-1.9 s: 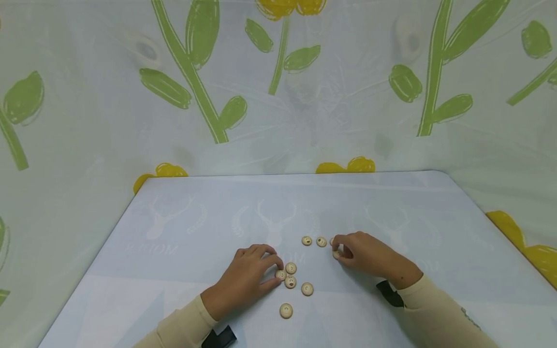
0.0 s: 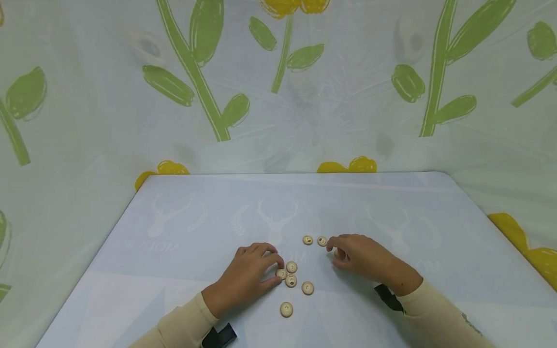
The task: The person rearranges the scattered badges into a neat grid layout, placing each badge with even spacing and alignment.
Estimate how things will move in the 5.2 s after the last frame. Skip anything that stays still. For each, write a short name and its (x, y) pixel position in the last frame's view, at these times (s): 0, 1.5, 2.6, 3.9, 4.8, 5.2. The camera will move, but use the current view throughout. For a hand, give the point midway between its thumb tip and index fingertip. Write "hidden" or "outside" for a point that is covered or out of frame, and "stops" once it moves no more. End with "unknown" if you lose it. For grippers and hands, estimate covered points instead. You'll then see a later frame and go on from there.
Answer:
right hand: (330, 260) (305, 288) (300, 294) (304, 294) (306, 293) (307, 290)

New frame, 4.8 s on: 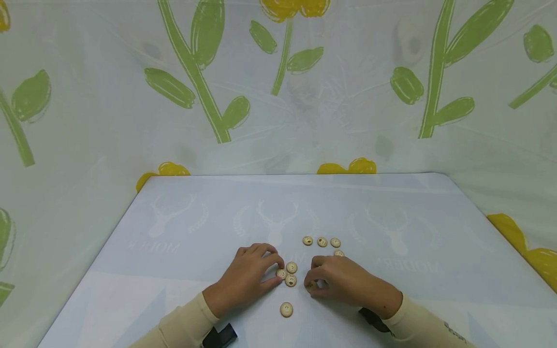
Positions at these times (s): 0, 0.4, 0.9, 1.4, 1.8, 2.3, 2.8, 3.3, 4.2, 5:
round wooden badge: (311, 287) (312, 287) (314, 274) (321, 260) (323, 256) stops
right hand: (307, 293) (308, 291) (311, 278) (318, 264) (322, 260) (321, 260) (321, 262) (320, 260) (314, 266) (297, 288)

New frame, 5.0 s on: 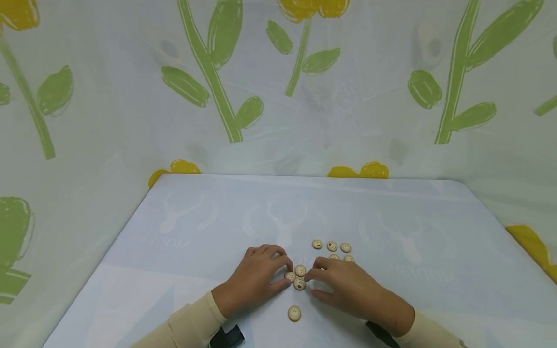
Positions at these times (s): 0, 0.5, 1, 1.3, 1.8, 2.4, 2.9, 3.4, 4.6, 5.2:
round wooden badge: (294, 313) (294, 313) (294, 313) (294, 315) (294, 317) (295, 319) (296, 320) (298, 320) (300, 316) (305, 301)
right hand: (307, 291) (295, 305) (294, 316) (293, 320) (291, 327) (293, 327) (294, 327) (297, 327) (298, 319) (301, 305)

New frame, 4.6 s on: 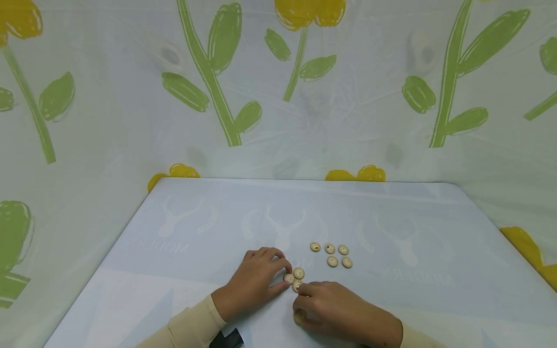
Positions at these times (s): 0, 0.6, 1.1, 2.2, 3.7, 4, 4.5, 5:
round wooden badge: (299, 317) (303, 303) (307, 293) (316, 265) (316, 255) stops
right hand: (297, 320) (300, 306) (304, 298) (315, 268) (313, 258) stops

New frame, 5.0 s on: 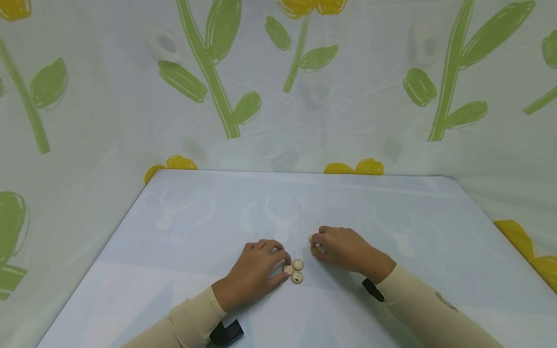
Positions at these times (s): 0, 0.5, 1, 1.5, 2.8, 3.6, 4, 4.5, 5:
round wooden badge: (298, 264) (298, 264) (298, 264) (298, 264) (297, 263) (301, 266) (308, 263) (316, 258) (321, 255)
right hand: (312, 252) (325, 255) (332, 259) (321, 263) (295, 268) (298, 270) (306, 268) (316, 264) (319, 260)

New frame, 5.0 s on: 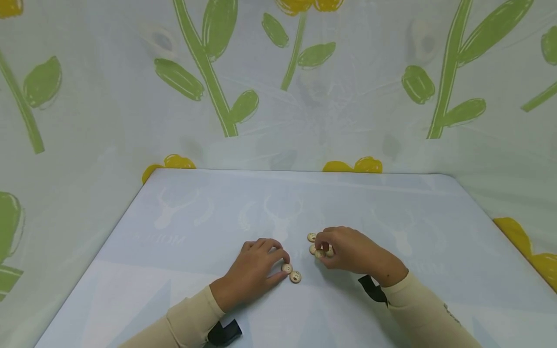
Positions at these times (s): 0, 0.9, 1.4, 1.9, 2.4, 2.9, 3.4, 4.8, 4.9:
round wooden badge: (319, 253) (315, 260) (315, 260) (316, 260) (326, 258) (329, 262) (331, 263) hidden hidden
right hand: (317, 259) (313, 264) (313, 265) (314, 264) (325, 263) (326, 267) (329, 269) (305, 273) (303, 275)

